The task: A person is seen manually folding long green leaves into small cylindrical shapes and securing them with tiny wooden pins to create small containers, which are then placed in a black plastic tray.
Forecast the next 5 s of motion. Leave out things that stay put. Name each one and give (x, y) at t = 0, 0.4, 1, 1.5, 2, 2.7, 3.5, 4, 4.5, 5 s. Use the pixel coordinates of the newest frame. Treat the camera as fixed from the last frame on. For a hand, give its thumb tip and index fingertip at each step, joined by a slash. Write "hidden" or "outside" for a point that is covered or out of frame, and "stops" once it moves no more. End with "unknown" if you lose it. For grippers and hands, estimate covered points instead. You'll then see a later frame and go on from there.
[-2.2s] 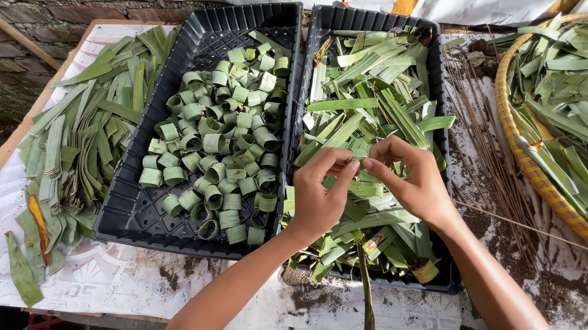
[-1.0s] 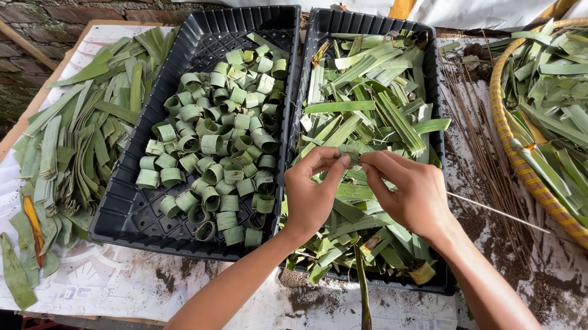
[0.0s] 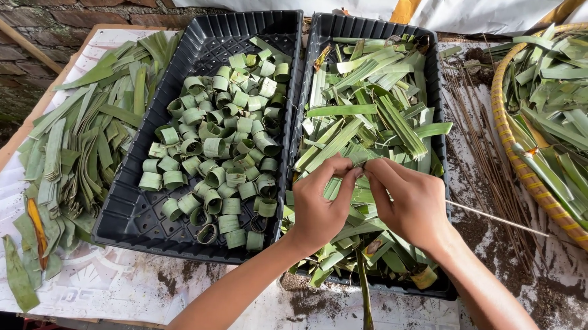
rolled green leaf strip: (357, 162) (360, 164) (361, 171) (364, 167) (360, 168) (354, 160) (297, 156) (262, 143) hidden hidden
long thin wooden stick: (470, 209) (478, 208) (475, 221) (476, 207) (479, 209) (473, 204) (455, 208) stops
left hand: (354, 169)/(356, 175) (352, 158)/(360, 157) (353, 165)/(360, 166) (364, 171)/(371, 168) (358, 169)/(362, 169) (355, 165)/(352, 169) (297, 168)/(293, 148) (261, 150)/(259, 135) (326, 163)/(329, 155) (320, 159)/(335, 145)
right hand: (376, 167)/(370, 185) (384, 164)/(373, 170) (380, 171)/(367, 183) (379, 165)/(373, 175) (376, 172)/(371, 181) (371, 169)/(361, 174) (307, 160)/(306, 162) (301, 141)/(297, 141) (361, 162)/(357, 137) (355, 169)/(361, 159)

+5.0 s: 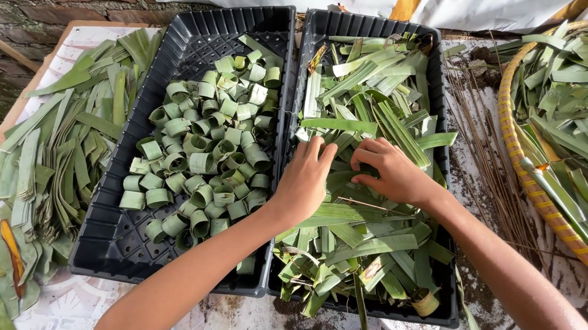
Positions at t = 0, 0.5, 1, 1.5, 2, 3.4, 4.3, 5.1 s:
green leaf strip: hidden (366, 156) (360, 169) (357, 175) (352, 182) (367, 173) (357, 164) (350, 160)
left hand: (314, 171)/(329, 156) (347, 179)/(348, 171) (356, 167)/(358, 155) (347, 176)/(352, 170) (343, 168)/(355, 159) (349, 173)/(365, 155) (352, 172)/(355, 170) (348, 164)/(349, 167)
right hand: (352, 180)/(358, 169) (379, 142)/(390, 136) (375, 155)/(369, 155) (366, 165)/(362, 148) (360, 181)/(353, 174) (367, 176)/(374, 181) (367, 179)/(366, 185) (369, 176)/(363, 185)

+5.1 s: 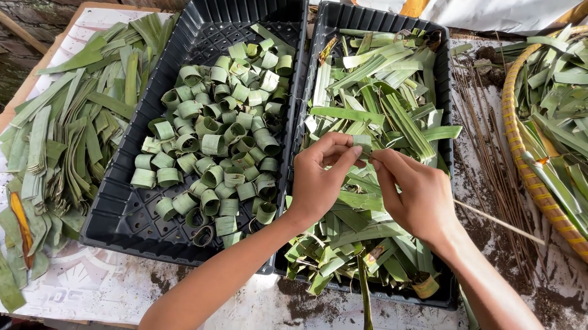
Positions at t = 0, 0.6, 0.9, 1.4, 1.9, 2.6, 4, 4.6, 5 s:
green leaf strip: (362, 144) (361, 146) (364, 152) (365, 156) (370, 166) (370, 161) (366, 160) (357, 149) (342, 152)
long thin wooden stick: (473, 210) (471, 214) (468, 214) (478, 216) (482, 219) (482, 214) (483, 212) (484, 207) (478, 206)
left hand: (360, 148)/(360, 151) (356, 153)/(360, 156) (357, 160)/(362, 163) (353, 154)/(362, 153) (359, 163)/(368, 163) (358, 164)/(371, 161) (366, 165)/(367, 162) (356, 158)/(355, 162) (335, 157)/(339, 148)
right hand: (378, 162)/(372, 171) (381, 163)/(376, 178) (375, 165)/(375, 181) (382, 163)/(378, 165) (387, 171)/(379, 176) (385, 166)/(379, 171) (379, 172)/(377, 175) (387, 164)/(384, 175) (375, 168)/(370, 172)

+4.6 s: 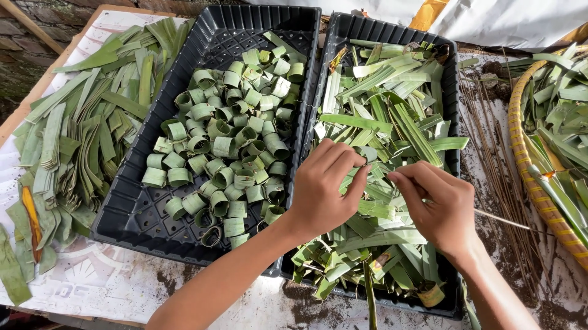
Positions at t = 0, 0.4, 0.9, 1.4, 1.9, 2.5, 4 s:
green leaf strip: (367, 155) (351, 158) (287, 173) hidden hidden hidden hidden
green leaf strip: hidden hidden hidden hidden hidden (369, 136) (341, 184)
long thin wooden stick: (492, 215) (486, 214) (424, 213) (443, 222) (460, 229) stops
left hand: (366, 163)/(365, 167) (344, 162)/(348, 153) (275, 176)/(281, 164) (250, 154)/(252, 135) (333, 181)/(332, 172) (350, 159)/(351, 150) (317, 175)/(328, 166)
right hand: (395, 171)/(391, 181) (383, 174)/(378, 178) (308, 199)/(301, 190) (338, 158)/(329, 146) (370, 167)/(366, 145) (377, 153)/(386, 149) (363, 185)/(355, 179)

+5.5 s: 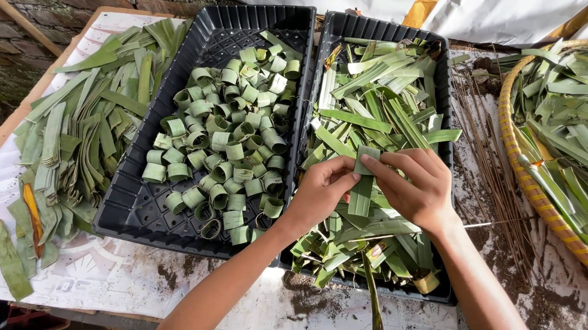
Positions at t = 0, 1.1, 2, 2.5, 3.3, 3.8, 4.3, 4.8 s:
green leaf strip: (364, 179) (357, 171) (359, 168) (370, 164) (340, 153) (345, 153) (343, 154) (353, 167)
long thin wooden stick: (461, 226) (461, 226) (461, 226) (461, 226) (460, 231) (460, 199) (476, 200) (478, 238)
left hand: (357, 175)/(367, 175) (344, 164)/(359, 155) (344, 167)/(359, 151) (358, 176)/(360, 169) (340, 158)/(341, 154) (343, 159)/(344, 158) (345, 162)/(346, 159) (352, 168)/(355, 169)
right hand: (382, 163)/(368, 163) (355, 183)/(353, 172) (359, 177)/(368, 186) (369, 174)/(375, 184) (362, 245)/(368, 243) (360, 207)/(350, 202) (350, 173)/(335, 163) (376, 181)/(365, 185)

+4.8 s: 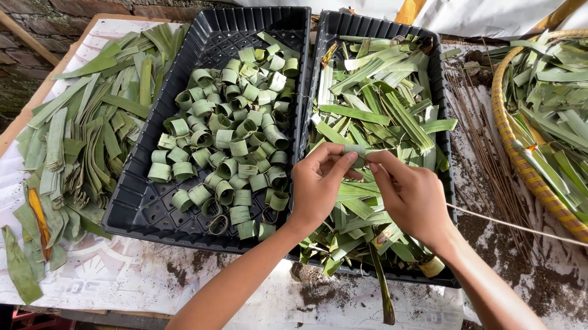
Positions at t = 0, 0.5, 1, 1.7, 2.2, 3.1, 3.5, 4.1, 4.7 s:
green leaf strip: (355, 154) (356, 152) (356, 154) (357, 157) (355, 153) (361, 162) (365, 172) (361, 167) (364, 162)
long thin wooden stick: (478, 216) (480, 216) (475, 214) (466, 224) (469, 233) (477, 206) (480, 216) (472, 215) (471, 222)
left hand: (354, 155)/(356, 156) (356, 159)/(356, 158) (352, 162)/(353, 162) (351, 165)/(355, 167) (350, 162)/(353, 163) (350, 157)/(362, 159) (355, 166)/(366, 168) (349, 161)/(364, 164) (358, 168)/(368, 166)
right hand: (377, 168)/(367, 172) (380, 168)/(374, 176) (380, 171)/(372, 181) (375, 173)/(369, 185) (377, 170)/(371, 177) (384, 165)/(373, 174) (380, 172)/(372, 182) stops

